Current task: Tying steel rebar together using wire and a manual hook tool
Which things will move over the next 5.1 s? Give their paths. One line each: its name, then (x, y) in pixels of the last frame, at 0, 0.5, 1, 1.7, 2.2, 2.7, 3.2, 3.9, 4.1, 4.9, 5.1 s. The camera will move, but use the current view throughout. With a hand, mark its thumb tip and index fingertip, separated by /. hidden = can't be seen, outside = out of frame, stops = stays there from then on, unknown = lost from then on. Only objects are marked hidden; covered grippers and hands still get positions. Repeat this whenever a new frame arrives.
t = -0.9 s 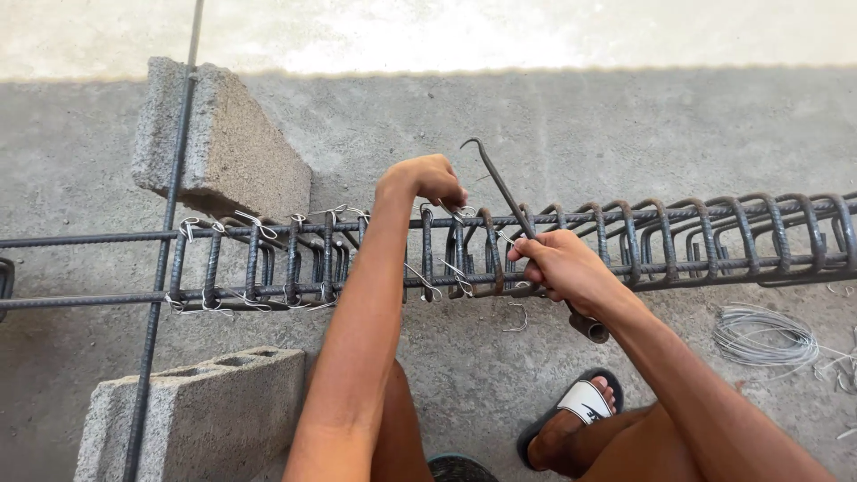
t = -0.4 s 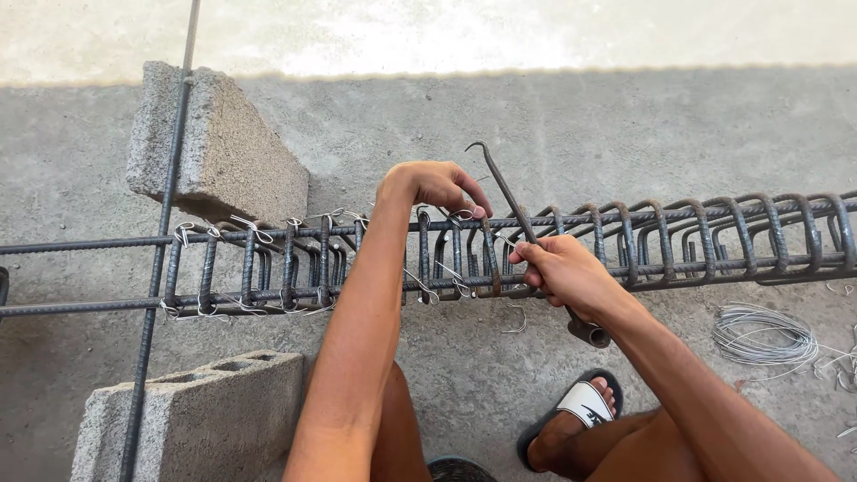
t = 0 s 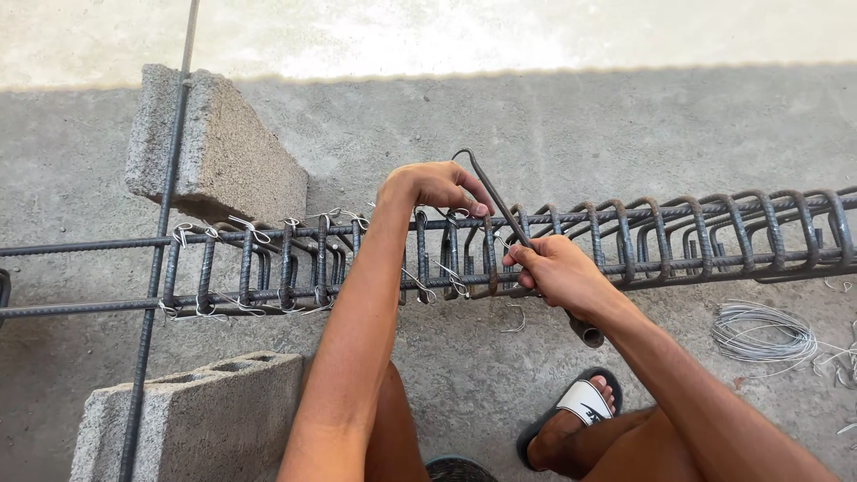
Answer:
metal rebar tying hook: (524, 240) (524, 238) (524, 236) (526, 236) (523, 230) (527, 209) (526, 200) (521, 202) (513, 201) (612, 224) (625, 243)
left hand: (483, 212)/(491, 207) (445, 219)/(458, 225) (461, 210)/(464, 221) (463, 207)/(467, 215) (472, 192)/(477, 180) (477, 203)/(497, 171) (491, 200)/(513, 198) (490, 223)/(509, 166) (499, 214)/(503, 171) (494, 213)/(493, 176) (486, 204)/(489, 177)
right hand: (518, 248)/(510, 268) (518, 246)/(509, 267) (517, 248)/(510, 270) (515, 249)/(512, 272) (512, 247)/(510, 270) (512, 232)/(509, 251) (519, 221)/(527, 240) (515, 211)/(517, 231) (512, 206)/(513, 228) (611, 224)/(593, 240) (622, 243)/(605, 264)

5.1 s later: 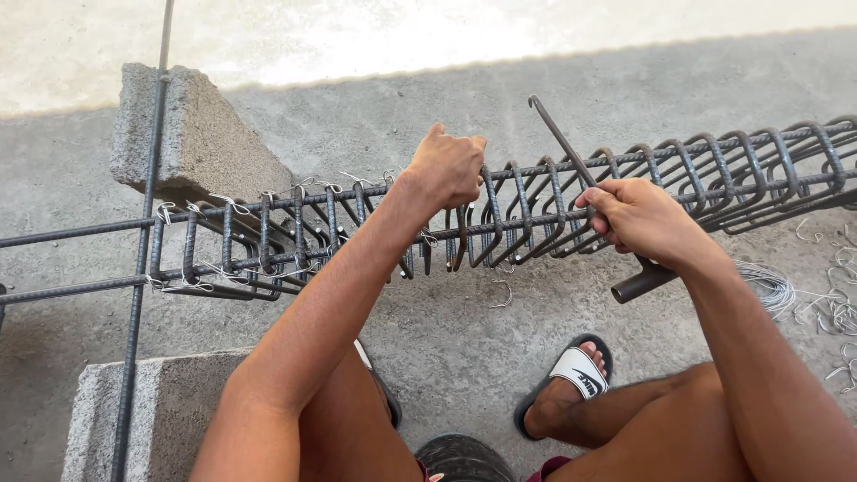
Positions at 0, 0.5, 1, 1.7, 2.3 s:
metal rebar tying hook: (596, 191) (581, 239) (540, 259) (537, 256) (522, 257)
left hand: (466, 175)/(466, 151) (455, 165)/(457, 163) (459, 172)/(456, 178) (469, 178)/(457, 174) (477, 173)/(447, 180)
right hand: (593, 191)/(580, 214) (584, 239)/(575, 276) (542, 273)/(563, 291) (532, 269)/(546, 277) (544, 305)/(531, 236)

